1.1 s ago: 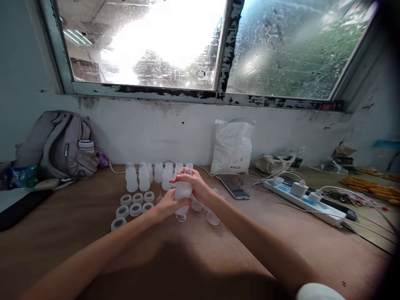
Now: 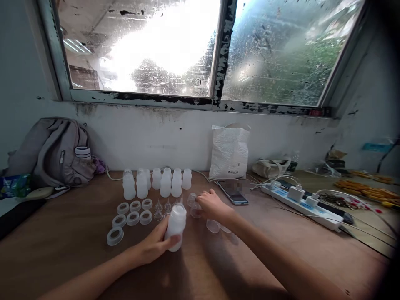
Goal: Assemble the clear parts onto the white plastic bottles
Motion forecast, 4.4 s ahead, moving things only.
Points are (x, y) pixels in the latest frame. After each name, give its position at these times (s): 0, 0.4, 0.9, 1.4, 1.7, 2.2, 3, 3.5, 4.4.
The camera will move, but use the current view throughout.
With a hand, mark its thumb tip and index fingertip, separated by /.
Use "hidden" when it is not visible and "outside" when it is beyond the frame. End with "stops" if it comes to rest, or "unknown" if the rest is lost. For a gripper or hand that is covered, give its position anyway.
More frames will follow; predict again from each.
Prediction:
white plastic bottle: (176, 233) (176, 238) (176, 233) (171, 230) (169, 247) (170, 246) (170, 243) (172, 247) (172, 246)
screw collar with clear nipple: (179, 212) (177, 218) (178, 210) (185, 218) (190, 243) (190, 243) (191, 240) (194, 246) (193, 244)
clear dome cap: (196, 210) (190, 193) (178, 206) (192, 212) (197, 242) (199, 241) (200, 239) (203, 245) (201, 244)
left hand: (179, 233)/(180, 219) (182, 248)/(182, 226) (181, 247)/(183, 226) (174, 239)/(175, 215) (174, 235)/(174, 234) (174, 235)/(174, 237) (174, 229)/(174, 232) (176, 234)/(176, 236) (176, 234)/(176, 235)
right hand: (196, 210)/(199, 206) (194, 197)/(193, 188) (181, 228)/(173, 204) (190, 229)/(185, 211) (191, 246)/(190, 235) (191, 250)/(189, 237) (195, 252)/(191, 231) (201, 224)/(193, 234) (196, 232)/(191, 239)

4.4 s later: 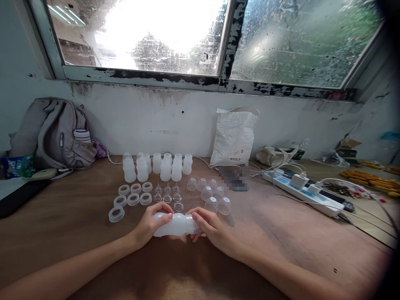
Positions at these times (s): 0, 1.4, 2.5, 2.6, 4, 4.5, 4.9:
white plastic bottle: (169, 225) (166, 251) (152, 169) stops
screw collar with clear nipple: (189, 224) (191, 252) (152, 158) stops
clear dome cap: (197, 224) (199, 254) (153, 154) stops
translucent screw ring: (116, 214) (116, 214) (116, 214) (116, 214) (152, 213) (169, 217) (167, 222)
clear silicone nipple: (178, 206) (178, 206) (178, 206) (178, 206) (168, 218) (169, 215) (168, 219)
left hand: (173, 215)/(173, 216) (162, 226)/(165, 238) (146, 219)/(153, 219) (148, 225)/(156, 226) (152, 221)/(155, 206) (170, 225)/(171, 207) (171, 231)/(172, 217)
right hand: (192, 213)/(188, 220) (188, 227)/(187, 236) (150, 155)/(152, 148) (149, 158)/(151, 151) (171, 222)/(171, 215) (181, 208)/(175, 206) (171, 219)/(170, 218)

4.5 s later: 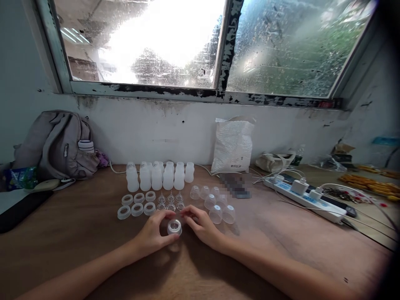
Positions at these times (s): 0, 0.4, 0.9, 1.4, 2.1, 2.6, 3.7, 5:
left hand: (176, 236)/(177, 217) (178, 241)/(178, 227) (176, 231)/(179, 221) (172, 218)/(175, 216) (174, 224)/(175, 225) (178, 218)/(178, 220) (175, 224)/(177, 219) (176, 221)/(175, 222)
right hand: (187, 217)/(181, 216) (178, 229)/(176, 229) (181, 214)/(180, 219) (179, 223)/(176, 214) (179, 227)/(174, 222) (183, 221)/(178, 218) stops

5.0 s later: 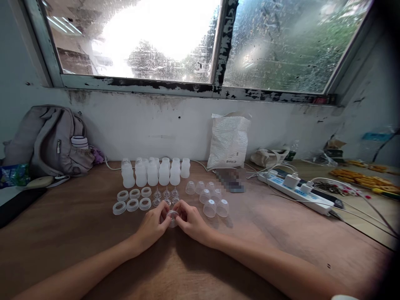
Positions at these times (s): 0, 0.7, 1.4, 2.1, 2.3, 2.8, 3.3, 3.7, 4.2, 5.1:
translucent screw ring: (173, 218) (172, 221) (172, 214) (171, 211) (172, 211) (175, 219) (174, 217) (166, 211) (170, 196) (177, 203)
clear silicone nipple: (173, 217) (172, 218) (171, 212) (171, 209) (173, 207) (175, 216) (174, 214) (166, 207) (168, 192) (177, 196)
white plastic bottle: (175, 173) (175, 173) (175, 173) (175, 173) (175, 173) (175, 173) (174, 175) (178, 186) (175, 216) (176, 220)
left hand: (171, 216)/(170, 216) (169, 221)/(169, 220) (169, 215)/(167, 213) (169, 206)/(170, 200) (170, 208)/(172, 203) (175, 219)/(177, 213) (173, 216)/(174, 211) (165, 208)/(166, 205) (166, 192)/(168, 191) (182, 219)/(176, 195)
right hand: (177, 217)/(174, 215) (178, 223)/(174, 219) (178, 221)/(171, 211) (182, 218)/(170, 210) (184, 209)/(175, 207) (175, 171)/(172, 167) (167, 167)/(166, 167) (183, 178)/(183, 175) (177, 220)/(175, 199) (183, 212)/(179, 195)

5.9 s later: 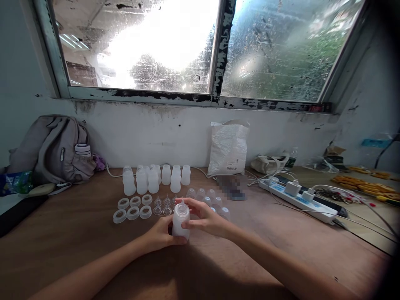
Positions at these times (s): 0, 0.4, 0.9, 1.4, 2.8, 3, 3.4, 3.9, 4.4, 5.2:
translucent screw ring: (182, 211) (182, 211) (181, 210) (181, 208) (173, 189) (179, 182) (181, 184) (175, 191) (173, 189) (164, 195)
clear silicone nipple: (182, 205) (183, 205) (182, 204) (181, 202) (173, 182) (180, 177) (181, 177) (177, 187) (176, 182) (169, 190)
white plastic bottle: (181, 228) (181, 227) (180, 226) (179, 223) (171, 212) (176, 204) (178, 210) (170, 202) (165, 203) (150, 210)
clear dome cap: (191, 194) (191, 194) (191, 194) (191, 194) (191, 194) (191, 194) (191, 194) (191, 194) (191, 194) (174, 186)
left hand: (187, 242)/(191, 219) (187, 243)/(190, 221) (187, 241)/(189, 221) (186, 238)/(187, 222) (177, 213)/(181, 211) (179, 208)/(180, 201) (181, 213)/(188, 209) (178, 209)/(174, 196) (175, 207)/(167, 194) (151, 207)/(153, 202)
right hand: (185, 226)/(177, 205) (187, 228)/(180, 206) (186, 225)/(182, 204) (191, 209)/(184, 192) (169, 186)/(162, 185) (171, 185)/(170, 185) (172, 185)/(172, 184) (163, 191)/(167, 190) (181, 186)/(178, 179) (182, 181)/(176, 180)

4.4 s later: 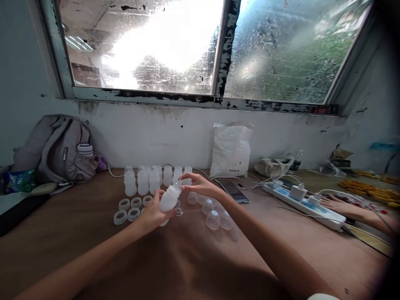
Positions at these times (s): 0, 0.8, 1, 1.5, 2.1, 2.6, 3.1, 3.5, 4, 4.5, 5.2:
translucent screw ring: (174, 191) (166, 197) (166, 199) (167, 198) (182, 243) (186, 250) (187, 252) (189, 257) (179, 203) (166, 175) (166, 171)
clear silicone nipple: (178, 184) (171, 192) (172, 193) (172, 193) (189, 245) (195, 251) (196, 253) (198, 258) (186, 201) (168, 169) (166, 167)
white plastic bottle: (167, 205) (152, 212) (152, 214) (152, 214) (160, 237) (162, 247) (163, 253) (162, 258) (157, 207) (159, 193) (165, 183)
clear dome cap: (193, 197) (176, 188) (173, 192) (173, 193) (191, 245) (198, 252) (199, 253) (201, 259) (188, 202) (168, 169) (166, 166)
left hand: (176, 210)/(169, 196) (152, 209)/(154, 204) (152, 210)/(154, 205) (151, 211)/(154, 206) (159, 225)/(160, 222) (160, 236)/(160, 235) (161, 241)/(159, 239) (159, 249)/(158, 246) (154, 206)/(153, 200) (159, 195)/(160, 187) (142, 218)/(146, 214)
right hand: (183, 188)/(179, 181) (184, 183)/(178, 182) (181, 186)/(175, 186) (177, 188)/(173, 189) (191, 255)/(182, 233) (192, 268)/(186, 238) (195, 268)/(189, 242) (197, 272)/(189, 244) (185, 207)/(181, 191) (165, 172)/(166, 166) (163, 172)/(163, 165)

